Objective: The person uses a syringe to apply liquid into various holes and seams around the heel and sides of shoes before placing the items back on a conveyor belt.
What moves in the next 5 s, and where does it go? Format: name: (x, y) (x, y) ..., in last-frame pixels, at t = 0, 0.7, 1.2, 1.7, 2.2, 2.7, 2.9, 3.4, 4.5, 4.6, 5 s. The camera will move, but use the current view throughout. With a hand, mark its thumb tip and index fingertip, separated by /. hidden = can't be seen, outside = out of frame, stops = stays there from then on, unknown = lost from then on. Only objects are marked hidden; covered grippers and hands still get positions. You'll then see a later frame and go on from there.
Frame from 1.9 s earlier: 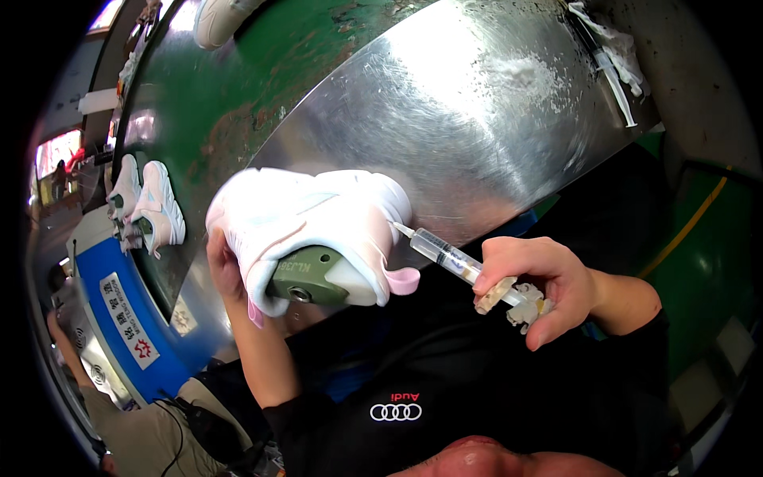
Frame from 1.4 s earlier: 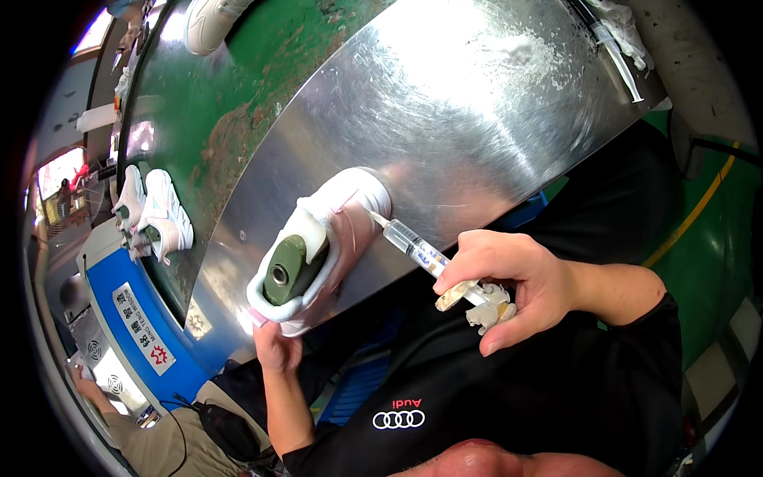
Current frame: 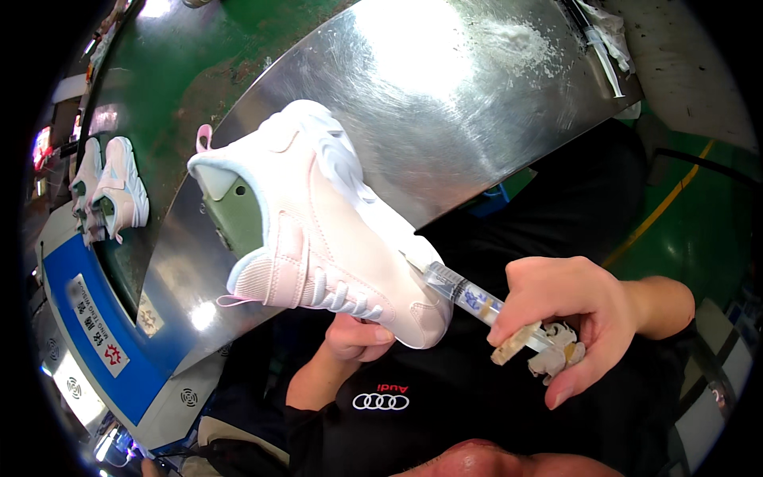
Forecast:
clear syringe with wrapped plunger: (484, 305) (579, 317) (547, 291) (536, 279) (576, 264) (527, 150) (535, 144) (559, 103) (593, 109) (593, 108) (595, 128)
pink and white sneaker: (320, 227) (361, 209) (369, 182) (364, 169) (343, 180) (273, 46) outside stops
pink and white sneaker: (120, 187) (120, 187) (120, 187) (120, 187) (120, 187) (120, 187) (120, 187) (129, 174) (223, 187) (220, 189) (265, 161)
left hand: (378, 337)/(393, 276) (450, 259)/(465, 196) (456, 221)/(478, 167) (465, 210)/(483, 162) (461, 232)/(477, 192) (295, 141)/(291, 94) (319, 10)/(333, 4) (139, 200)/(120, 203) (163, 199)/(160, 170) (153, 176)/(156, 153) (143, 152)/(158, 96)
right hand: (539, 410)/(495, 339) (587, 431)/(583, 370) (528, 364)/(534, 340) (518, 337)/(522, 321) (535, 341)/(554, 317) (527, 253)/(523, 174) (545, 190)/(535, 166) (569, 149)/(567, 134) (595, 165)/(577, 143) (591, 188)/(571, 127) (636, 245)/(591, 114)

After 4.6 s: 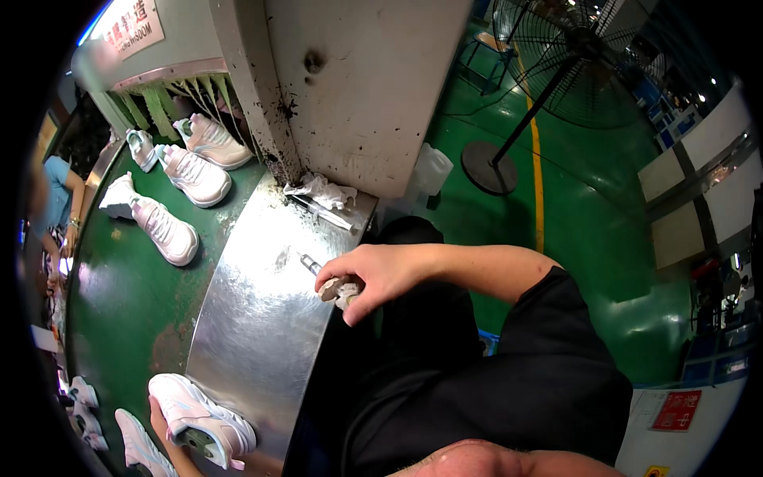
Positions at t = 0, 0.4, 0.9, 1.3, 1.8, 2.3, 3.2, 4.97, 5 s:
clear syringe with wrapped plunger: (322, 274) (299, 305) (227, 370) (211, 403) (215, 402) (223, 391) (263, 383) (308, 383) (306, 382)
pink and white sneaker: (200, 420) (206, 395) (230, 400) (223, 421) (223, 422) (224, 417) (231, 403) (246, 420) (245, 418)
left hand: (152, 414)/(147, 400) (149, 397)/(141, 369) (211, 410)/(176, 371) (229, 430)/(186, 391) (226, 430)/(183, 390) (215, 427)/(177, 385) (183, 414)/(178, 376) (179, 420)/(192, 396) (181, 423)/(194, 400)
right hand: (349, 320)/(325, 293) (341, 346)/(308, 290) (299, 371)/(218, 368) (228, 409)/(206, 399) (253, 414)/(212, 403) (278, 406)/(224, 393) (320, 395)/(273, 383) (369, 407)/(319, 389) (366, 407)/(317, 390)

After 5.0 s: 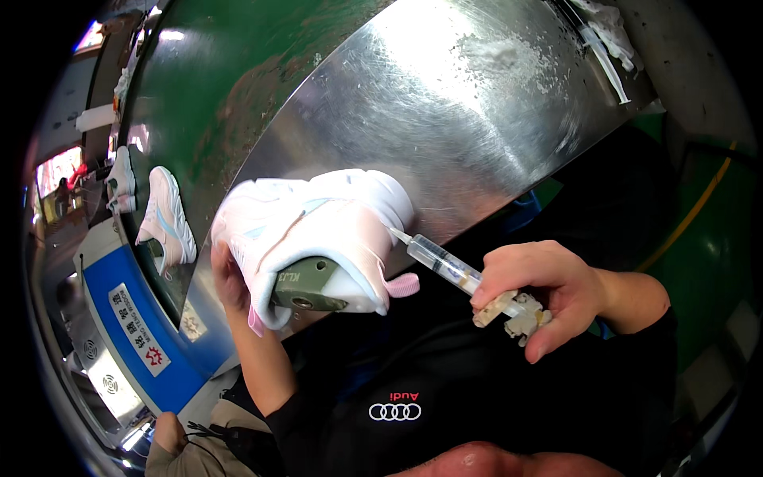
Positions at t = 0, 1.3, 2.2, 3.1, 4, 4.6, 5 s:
clear syringe with wrapped plunger: (460, 273) (411, 274) (413, 311) (521, 394) (522, 346) (552, 360) (559, 349)
pink and white sneaker: (312, 242) (324, 264) (319, 266) (329, 282) (333, 248) (320, 269) (340, 281)
left hand: (216, 241)/(249, 206) (350, 362)/(355, 302) (369, 360)/(382, 299) (420, 331)/(446, 265) (425, 270)/(454, 212) (431, 287)/(442, 250) (422, 318)/(448, 265)
right hand: (524, 364)/(476, 301) (456, 372)/(417, 296) (461, 397)/(417, 337) outside/(515, 444) (500, 409)/(501, 389) (512, 416)/(518, 411) (497, 425)/(510, 408)

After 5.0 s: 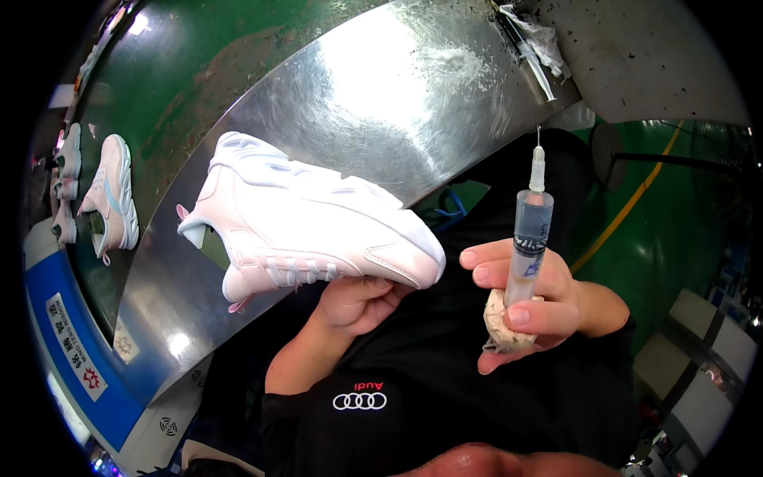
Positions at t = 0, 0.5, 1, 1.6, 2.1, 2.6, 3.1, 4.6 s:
clear syringe with wrapped plunger: (526, 260) (514, 187) (459, 158) (434, 156) (473, 126) (478, 117) (449, 129) (340, 184)
pink and white sneaker: (310, 227) (272, 230) outside stops
pink and white sneaker: (111, 197) (111, 197) (111, 197) (115, 184) (168, 189) (244, 203) (205, 222) (178, 245)
left hand: (379, 284)/(398, 237) (324, 329)/(347, 270) (291, 44)/(316, 40) (136, 207)/(113, 206) (191, 249)/(143, 226) (182, 155)/(189, 157) (178, 197)/(187, 131) (194, 237)/(176, 148)
right hand: (483, 364)/(501, 314) (475, 304)/(502, 228) (447, 261)/(451, 193) (437, 245)/(433, 178) (473, 198)/(472, 137) (480, 182)/(473, 127) (565, 290)/(469, 134) (574, 304)/(382, 191)

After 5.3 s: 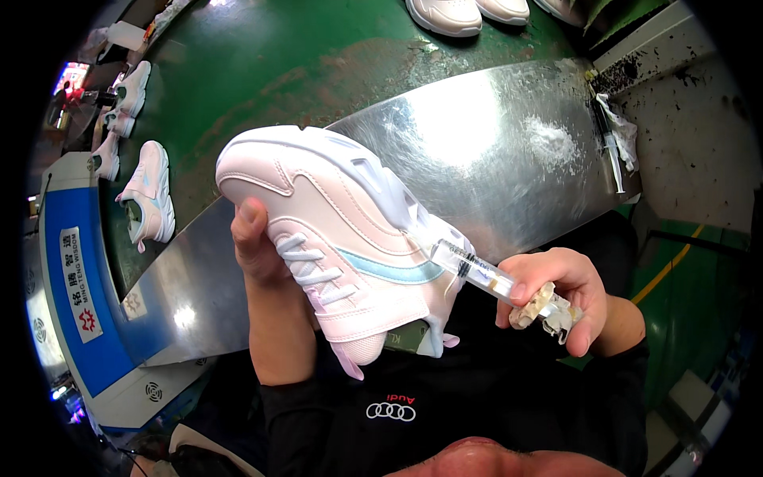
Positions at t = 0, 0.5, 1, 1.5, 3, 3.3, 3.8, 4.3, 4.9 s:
clear syringe with wrapped plunger: (490, 278) (495, 294) (504, 297) (494, 295) (473, 344) (505, 372) (557, 385) (552, 369) (532, 339)
pink and white sneaker: (343, 238) (341, 240) (338, 239) (314, 264) (363, 278) (371, 281) (397, 281) (410, 257) (407, 230)
left hand: (240, 209)/(285, 147) (229, 191)/(276, 151) (227, 176)/(269, 149) (211, 225)/(248, 204) (377, 384)/(396, 328) (380, 386)/(412, 332) (448, 346)/(470, 300) (476, 302)/(492, 267) (478, 274)/(505, 238)
right hand: (582, 366)/(509, 294) (575, 379)/(516, 316) (568, 378)/(522, 319) (540, 374)/(509, 319) (515, 424)/(484, 371) (545, 451)/(517, 401) (569, 470)/(561, 422) (533, 447)/(541, 412) (516, 389)/(523, 375)

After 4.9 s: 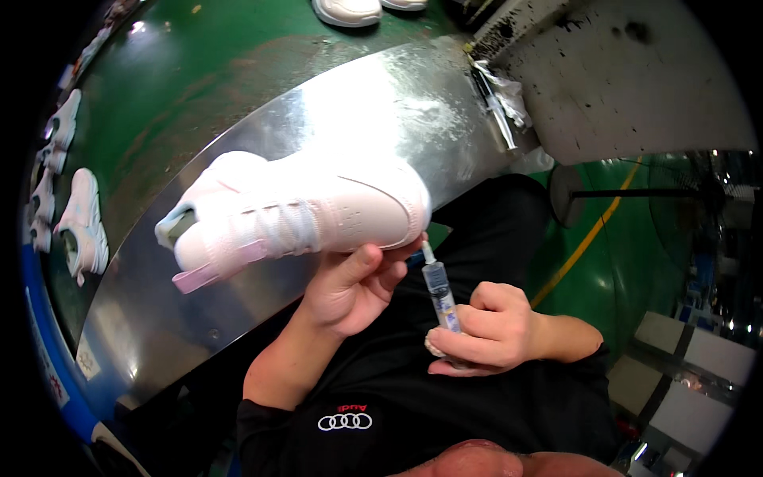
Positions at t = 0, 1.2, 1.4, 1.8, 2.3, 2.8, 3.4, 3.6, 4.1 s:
clear syringe with wrapped plunger: (444, 302) (415, 203) (424, 197) (437, 182) (452, 166) (461, 167) (444, 143) (384, 165) (281, 204)
pink and white sneaker: (298, 217) outside stops
pink and white sneaker: (82, 224) (82, 224) (87, 193) (91, 199) (192, 233) (233, 200) (247, 209) (272, 222) (279, 254)
left hand: (367, 243)/(392, 208) (90, 261)/(84, 258) (90, 230)/(78, 229) (82, 229)/(73, 218) (139, 262)/(128, 223) (223, 131)/(219, 122) (176, 189)/(183, 132) (210, 213)/(206, 147) (236, 278)/(199, 184)
right hand: (443, 356)/(443, 339) (410, 271)/(415, 222) (414, 265)/(422, 221) (423, 246)/(433, 203) (441, 221)/(446, 172) (457, 232)/(459, 176) (469, 238)/(453, 149) (567, 279)/(414, 169) (585, 230)/(316, 191)

